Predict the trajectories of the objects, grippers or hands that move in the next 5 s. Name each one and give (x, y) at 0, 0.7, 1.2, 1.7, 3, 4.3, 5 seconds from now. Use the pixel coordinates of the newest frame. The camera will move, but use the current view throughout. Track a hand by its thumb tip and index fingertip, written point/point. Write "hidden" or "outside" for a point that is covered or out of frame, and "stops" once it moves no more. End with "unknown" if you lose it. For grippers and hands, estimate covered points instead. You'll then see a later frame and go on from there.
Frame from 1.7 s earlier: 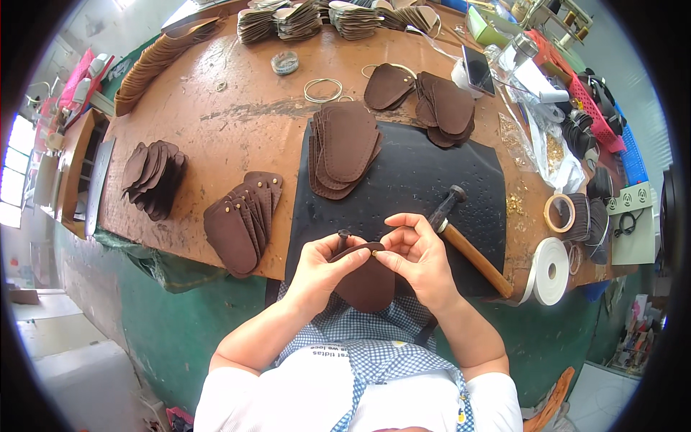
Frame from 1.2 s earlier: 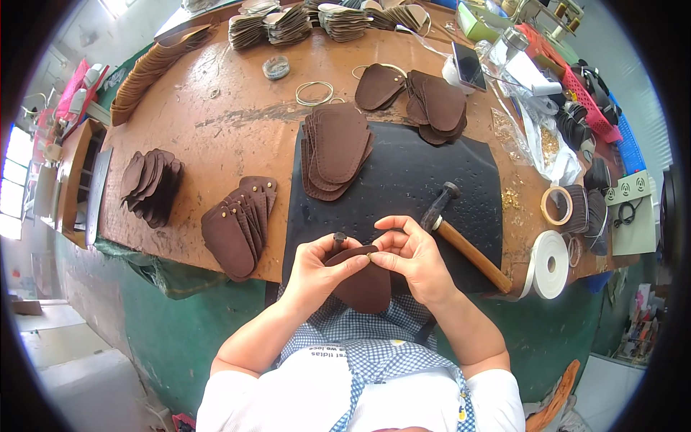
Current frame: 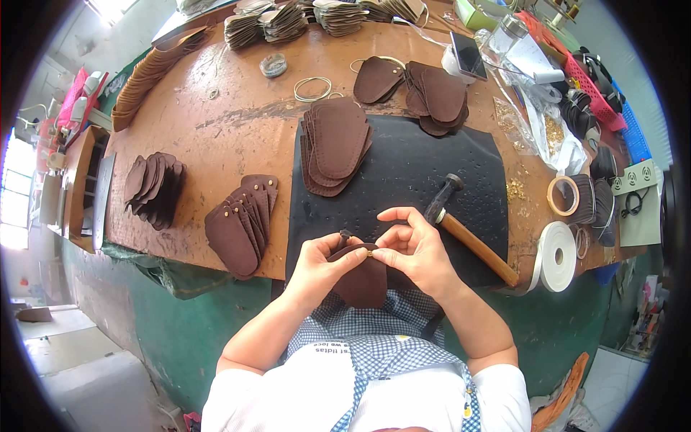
hammer with wooden handle: (464, 234) (464, 234) (464, 234) (464, 234) (464, 234) (466, 233) (441, 239)
metal rivet-setting punch: (344, 238) (310, 246) hidden hidden (316, 239) (302, 229) (313, 215)
brown leather piece: (362, 279) (332, 204) (323, 226) (333, 223) (329, 220) (328, 263) (331, 262)
small brass rivet: (369, 254) hidden hidden hidden hidden (334, 233) (329, 229)
left hand: (361, 252)/(360, 249) (322, 224)/(328, 226) (321, 270)/(341, 255) (335, 281)/(355, 254) (330, 246)/(337, 243) (309, 238)/(301, 239) (316, 226)/(315, 218)
right hand: (374, 254)/(378, 220) (507, 172)/(505, 171) (525, 174)/(526, 174) (405, 221)/(403, 220) (360, 249)/(362, 239) (458, 237)/(465, 223) (433, 257)/(436, 251)

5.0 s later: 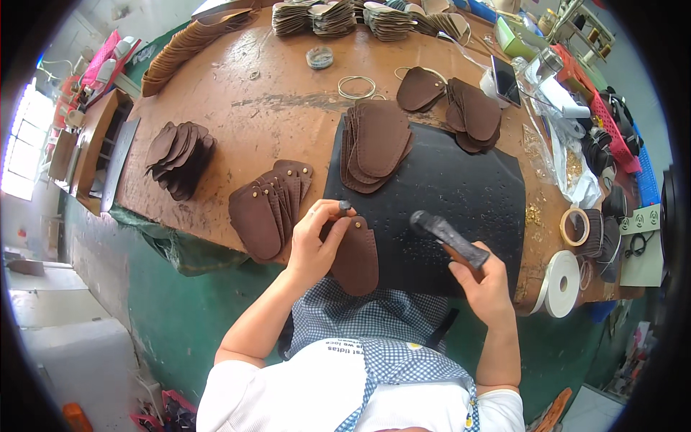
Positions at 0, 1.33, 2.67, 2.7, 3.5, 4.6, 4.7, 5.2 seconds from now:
hammer with wooden handle: (459, 251) (441, 237) (478, 248) (479, 249) (485, 254) stops
metal rivet-setting punch: (343, 208) (351, 215) (332, 228) (326, 228) hidden (372, 220) (369, 229) (377, 241)
brown leather piece: (354, 257) (359, 260) (367, 254) (362, 255) (262, 219) stops
brown leather piece: (381, 137) (381, 137) (381, 137) (381, 137) (381, 137) (392, 256) (389, 259) (392, 270)
small brass rivet: (357, 225) hidden (362, 225) (355, 225) hidden (264, 190) stops
left hand: (346, 219)/(345, 211) (358, 221)/(352, 216) (340, 234)/(334, 217) (339, 240)/(331, 221) (232, 187)/(224, 175) (397, 232)/(397, 220) (391, 241)/(393, 233) (394, 253)/(398, 245)
right hand: (452, 266)/(455, 260) (443, 256)/(443, 227) (489, 250)/(496, 236) (492, 247)/(499, 235) (538, 223)/(541, 224) (440, 243)/(439, 234) (423, 250)/(422, 242) (407, 249)/(411, 243)

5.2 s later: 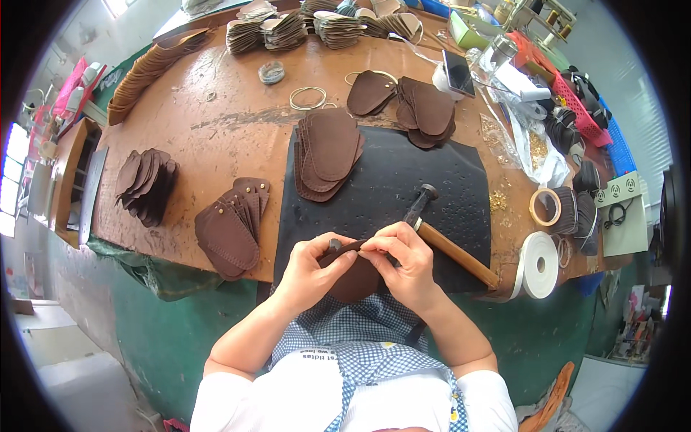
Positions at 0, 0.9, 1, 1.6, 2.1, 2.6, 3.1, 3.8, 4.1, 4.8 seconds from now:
brown leather piece: (352, 274) (357, 275) (356, 276) (356, 276) (359, 277) (360, 277) (353, 282) (354, 281) (349, 288) (303, 237)
left hand: (352, 258)/(356, 249) (362, 254)/(358, 248) (361, 253)/(358, 247) (360, 249)/(355, 250) (361, 249)/(356, 250) (358, 247)/(355, 248) (357, 253)/(354, 251) (360, 258)/(354, 256) (349, 267)/(342, 263) (307, 274)/(318, 265)
right hand: (364, 252)/(367, 245) (374, 253)/(371, 243) (373, 253)/(369, 242) (368, 256)/(371, 237) (368, 256)/(374, 229) (368, 254)/(378, 225) (366, 259)/(372, 231) (370, 263)/(374, 233) (359, 274)/(361, 235) (488, 176)/(491, 175)

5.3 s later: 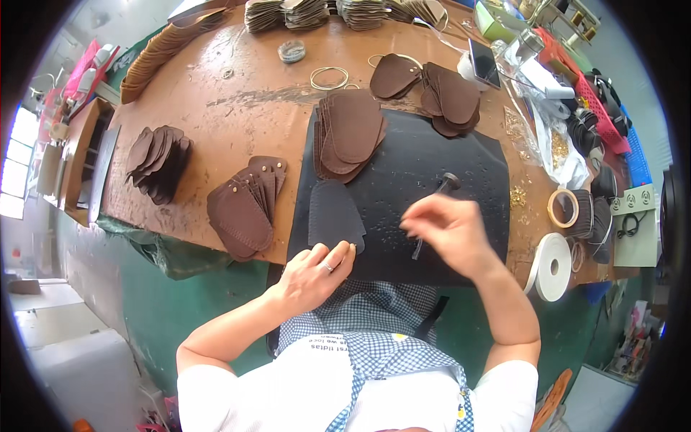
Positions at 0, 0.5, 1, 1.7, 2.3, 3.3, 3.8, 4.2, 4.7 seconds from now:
hammer with wooden handle: (443, 216) (443, 216) (443, 216) (443, 216) (463, 234) (410, 249) (397, 249) stops
metal rivet-setting punch: hidden hidden hidden hidden (297, 222) (319, 224) (319, 225) (318, 227) (294, 205)
brown leather piece: (336, 218) (336, 220) (334, 221) (338, 218) (335, 252) stops
small brass rivet: hidden hidden hidden (358, 244) (342, 224) hidden hidden hidden (338, 220)
left hand: (336, 272)/(353, 250) (335, 278)/(353, 253) (331, 282)/(352, 259) (326, 273)/(338, 251) (305, 226)/(306, 221) (331, 225)/(337, 215) (334, 224)/(335, 215) (335, 226)/(335, 214) (306, 204)/(311, 194)
right hand: (409, 224)/(409, 219) (363, 248)/(360, 244) (359, 246)/(358, 243) (385, 243)/(380, 235) (457, 238)/(465, 225) (411, 263)/(413, 256) (399, 265)/(403, 254) stops

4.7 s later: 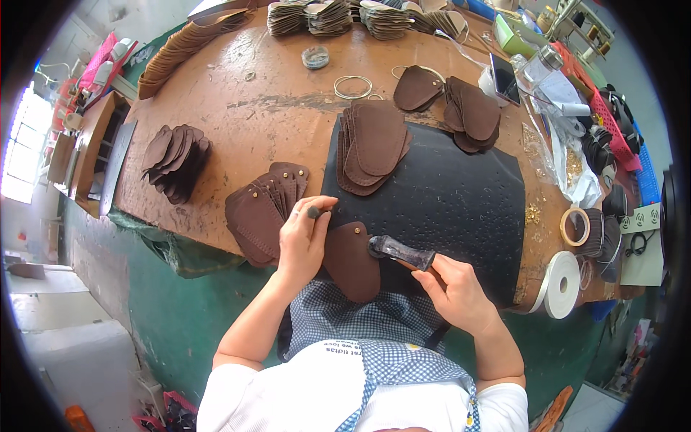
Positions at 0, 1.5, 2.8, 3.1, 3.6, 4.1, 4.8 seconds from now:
hammer with wooden handle: (413, 260) (419, 232) (491, 257) stops
metal rivet-setting punch: (314, 213) (363, 223) (328, 236) (229, 195) hidden hidden hidden
brown leather piece: (352, 261) (361, 267) (357, 268) (271, 222) (256, 228) stops
small brass rivet: (357, 230) hidden (364, 241) (269, 198) hidden hidden hidden
left hand: (326, 213)/(331, 203) (366, 232)/(358, 224) (335, 242)/(322, 233) (250, 207)/(238, 203) (257, 201)/(246, 192) (268, 163)/(258, 153) (375, 119)/(379, 106)
right hand: (417, 275)/(421, 264) (421, 250)/(415, 212) (542, 229)/(543, 225) (538, 225)/(541, 224) (538, 224)/(541, 225) (536, 221)/(538, 221) (538, 226)/(535, 218)

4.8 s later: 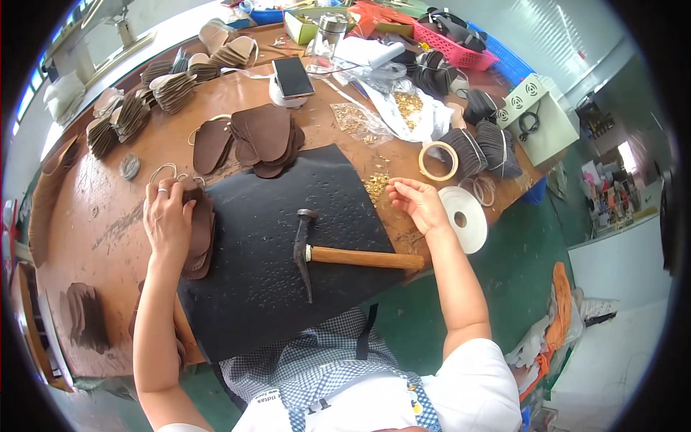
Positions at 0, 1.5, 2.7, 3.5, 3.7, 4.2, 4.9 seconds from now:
metal rivet-setting punch: hidden (213, 302) (217, 299) (236, 297) (230, 299) (232, 315) (231, 311)
brown leather piece: (192, 218) (247, 324) (249, 324) (256, 328) (254, 329) (258, 333) (258, 342)
left hand: (186, 201)/(181, 188) (235, 303)/(234, 297) (239, 301)/(239, 295) (251, 302)/(251, 296) (248, 305)/(248, 297) (246, 311)/(242, 303) (252, 316)/(248, 311)
right hand: (397, 186)/(391, 181) (257, 286)/(246, 284) (258, 293)/(249, 291) (261, 298)/(257, 295) (259, 300)/(257, 294) (257, 305)/(252, 298) (258, 317)/(250, 298)

